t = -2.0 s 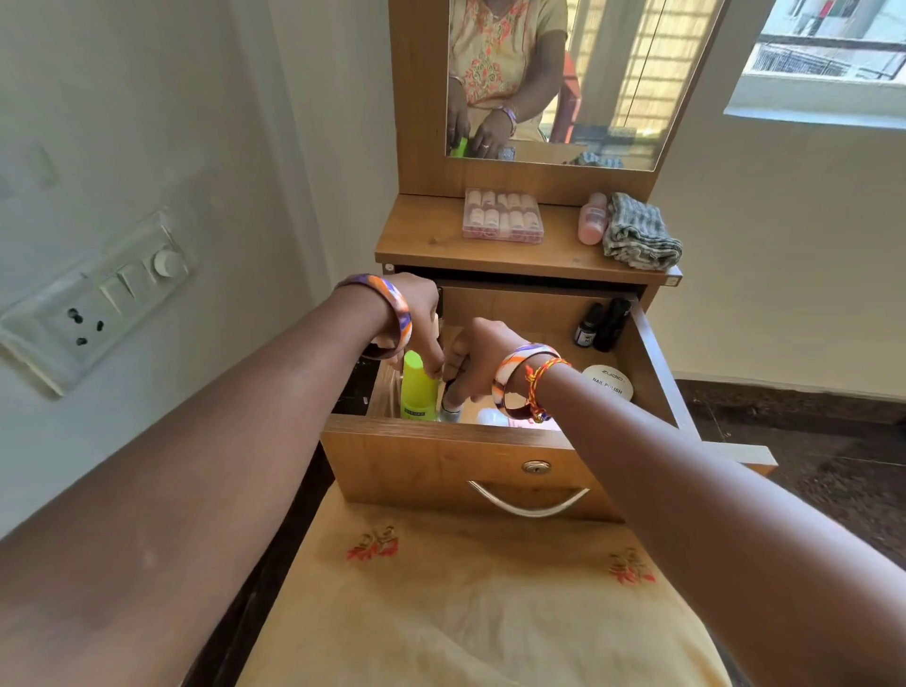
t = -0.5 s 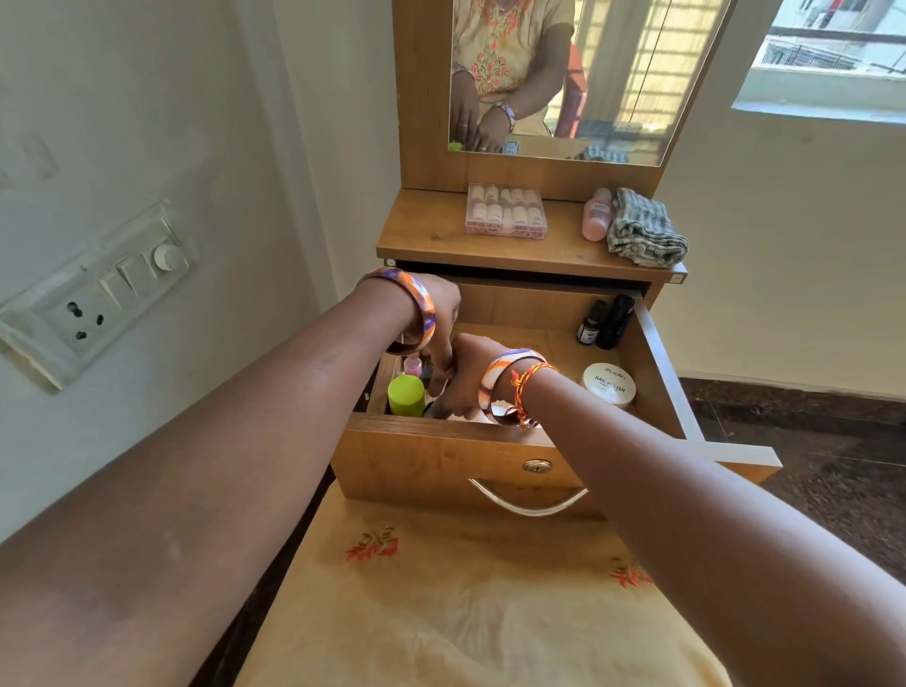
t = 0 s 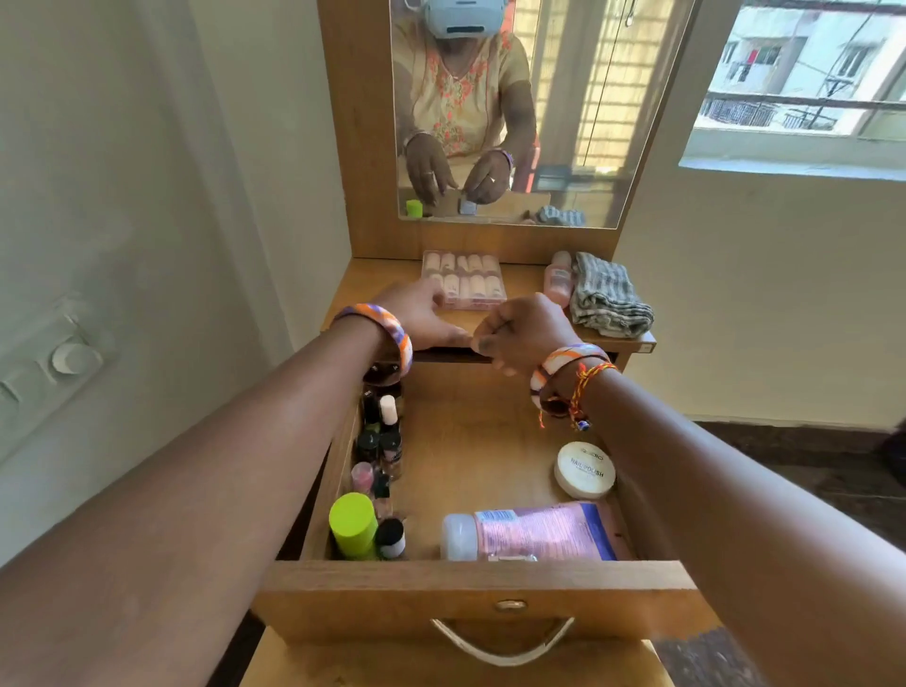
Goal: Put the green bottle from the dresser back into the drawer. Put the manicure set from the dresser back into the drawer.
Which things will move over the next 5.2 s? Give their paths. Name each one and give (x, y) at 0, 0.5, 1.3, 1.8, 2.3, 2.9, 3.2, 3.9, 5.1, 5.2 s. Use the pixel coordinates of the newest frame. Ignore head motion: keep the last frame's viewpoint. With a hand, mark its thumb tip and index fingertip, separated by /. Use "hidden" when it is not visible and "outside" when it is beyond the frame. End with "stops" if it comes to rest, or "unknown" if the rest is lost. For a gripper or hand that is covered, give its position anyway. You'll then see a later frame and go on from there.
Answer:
clear pink manicure set case: (464, 280) (464, 279) (481, 327) (492, 409) (480, 443) (461, 444) (460, 445) (453, 446) (471, 450) (471, 450)
left hand: (468, 331)/(449, 300) (447, 261)/(419, 269) (453, 347)/(426, 327) (471, 402)/(440, 392) (480, 448)/(458, 431) (477, 477)/(459, 463) (481, 479)/(449, 446) (477, 483)/(464, 465) (529, 301)/(538, 292) (527, 283)/(521, 257)
right hand: (478, 341)/(475, 340) (502, 285)/(507, 283) (527, 354)/(528, 331) (538, 438)/(537, 414) (532, 448)/(519, 435) (499, 482)/(503, 453) (505, 481)/(506, 457) (497, 480)/(502, 472) (567, 324)/(546, 302) (572, 299)/(552, 277)

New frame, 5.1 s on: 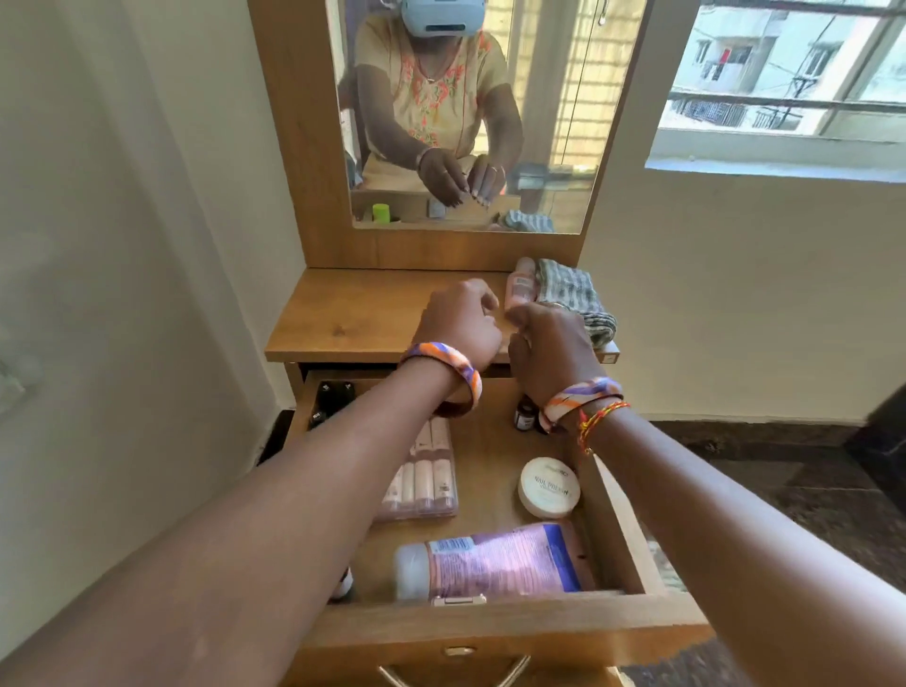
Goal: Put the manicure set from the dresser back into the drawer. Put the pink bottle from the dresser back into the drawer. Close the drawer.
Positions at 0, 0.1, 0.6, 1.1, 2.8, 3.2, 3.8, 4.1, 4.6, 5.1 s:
small pink bottle: (520, 286) (520, 286) (503, 283) (479, 367) (481, 555) (481, 555) (481, 555) (481, 555) hidden hidden
wooden drawer with metal handle: (456, 555) (456, 555) (456, 555) (456, 555) (456, 555) (455, 540) (453, 516) (451, 472) (445, 412) (446, 394)
left hand: (484, 314)/(494, 303) (483, 293)/(478, 266) (452, 305)/(460, 304) (489, 370)/(474, 377) (500, 488)/(503, 490) unknown
right hand: (524, 337)/(504, 313) (530, 309)/(510, 286) (498, 315)/(495, 321) (470, 384)/(486, 360) (502, 490)/(491, 470) unknown

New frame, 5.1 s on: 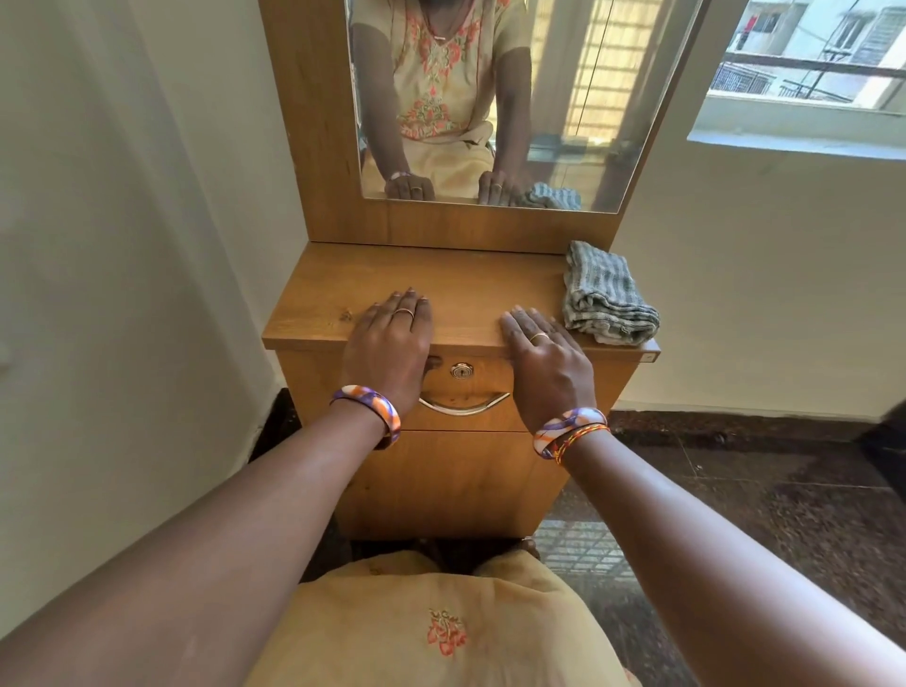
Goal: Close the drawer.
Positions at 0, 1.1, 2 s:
left hand: (420, 350)/(423, 289) (416, 341)/(403, 294) (412, 334)/(404, 292)
right hand: (517, 383)/(509, 336) (522, 351)/(521, 352) (513, 348)/(506, 346)

